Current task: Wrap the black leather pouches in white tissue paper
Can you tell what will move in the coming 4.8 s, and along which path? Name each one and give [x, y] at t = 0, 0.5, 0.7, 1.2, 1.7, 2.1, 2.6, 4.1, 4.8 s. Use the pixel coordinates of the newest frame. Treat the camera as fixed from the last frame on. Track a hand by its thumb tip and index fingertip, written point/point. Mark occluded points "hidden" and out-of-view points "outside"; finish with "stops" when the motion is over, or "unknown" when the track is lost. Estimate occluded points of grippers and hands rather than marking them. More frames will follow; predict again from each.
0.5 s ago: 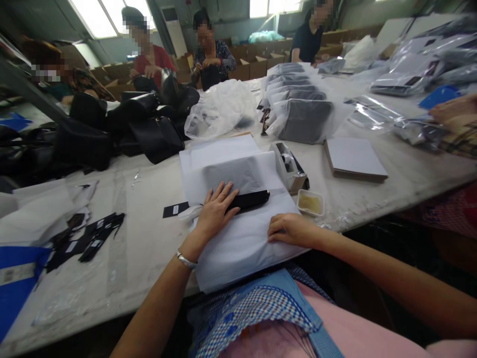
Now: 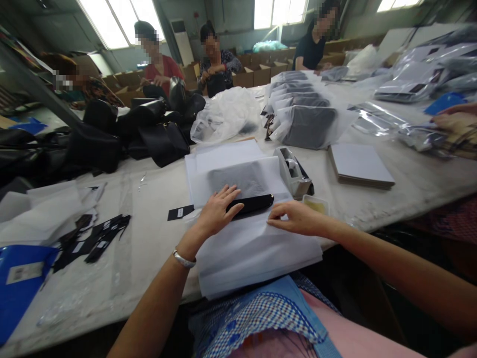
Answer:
white tissue paper sheet: [244, 207] [245, 190] stops
strip of clear tape: hidden hidden hidden hidden hidden hidden [305, 186] [310, 190] [269, 177]
left hand: [242, 204]/[241, 191] [231, 200]/[238, 198] [227, 198]/[235, 197] [223, 178]/[230, 172] [241, 196]/[243, 181] stops
right hand: [269, 223]/[269, 226] [255, 189]/[255, 178] [257, 194]/[250, 186] [252, 181]/[253, 178] [278, 163]/[277, 154] [300, 171]/[298, 177] [313, 187]/[308, 190] [313, 187]/[313, 193] [270, 179]/[272, 181]

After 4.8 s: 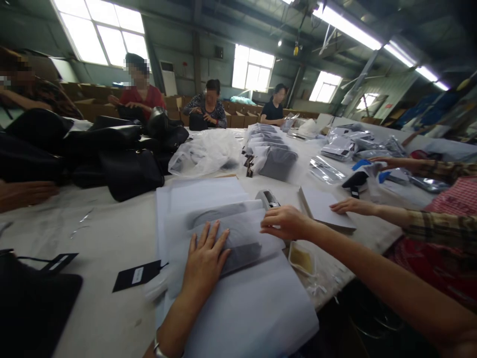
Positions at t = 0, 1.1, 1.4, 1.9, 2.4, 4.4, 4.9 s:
strip of clear tape: [260, 227] [240, 215] stops
strip of clear tape: hidden hidden hidden [295, 236] [296, 235] hidden [213, 303]
right hand: [263, 230]/[262, 230] [287, 220]/[285, 225] [298, 220]/[295, 221] [299, 237]/[297, 239] [299, 238]/[300, 244] unknown

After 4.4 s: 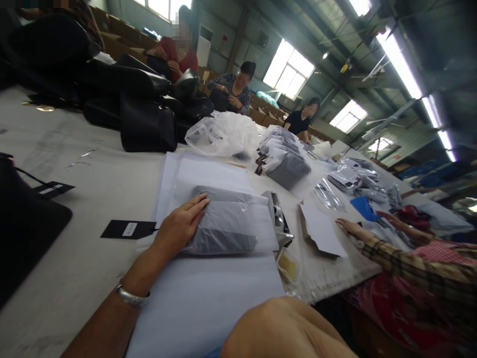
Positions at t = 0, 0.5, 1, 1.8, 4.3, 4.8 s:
black leather pouch with gold zipper: hidden hidden hidden hidden [152, 81] [133, 41]
strip of clear tape: hidden [268, 282] [208, 198] [220, 200] hidden hidden
left hand: [205, 212]/[211, 200] [203, 211]/[207, 194] [202, 211]/[207, 193] [218, 206]/[222, 191] [162, 97]/[152, 71] [116, 45]/[94, 32]

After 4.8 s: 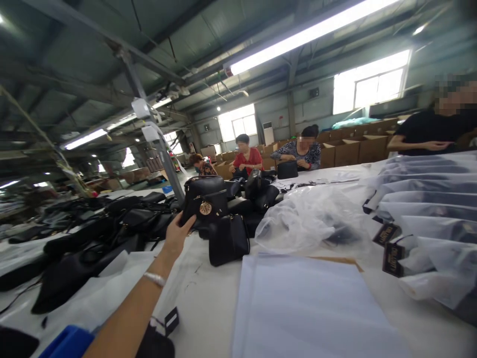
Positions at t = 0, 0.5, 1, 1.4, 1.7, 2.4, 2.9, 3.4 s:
black leather pouch with gold zipper: [206, 202] outside hidden hidden hidden outside outside outside
left hand: [196, 214]/[191, 209] outside unknown

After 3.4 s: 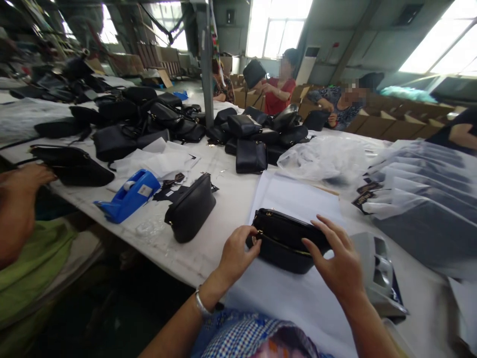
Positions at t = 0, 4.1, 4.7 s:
black leather pouch with gold zipper: [289, 241] [277, 234] [286, 245]

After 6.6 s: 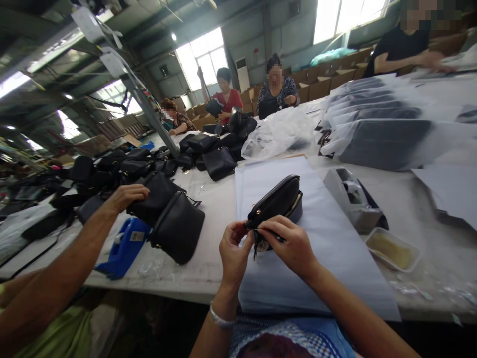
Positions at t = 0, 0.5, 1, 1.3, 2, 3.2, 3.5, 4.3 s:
black hang tag with string: [274, 236] hidden hidden hidden [260, 231] [264, 264] [265, 265] [273, 259]
left hand: [253, 231]/[244, 224] [250, 230]/[243, 224] [246, 227]/[242, 221] [246, 225]/[243, 221] [220, 230]/[218, 218] [236, 228]/[238, 227] [238, 230]/[242, 224] [232, 237]/[239, 237]
right hand: [263, 230]/[258, 229] [257, 227]/[249, 226] [253, 222]/[247, 223] [251, 221]/[247, 224] [252, 230]/[248, 220] [244, 227]/[240, 228] [244, 229]/[241, 227] [254, 229]/[251, 220]

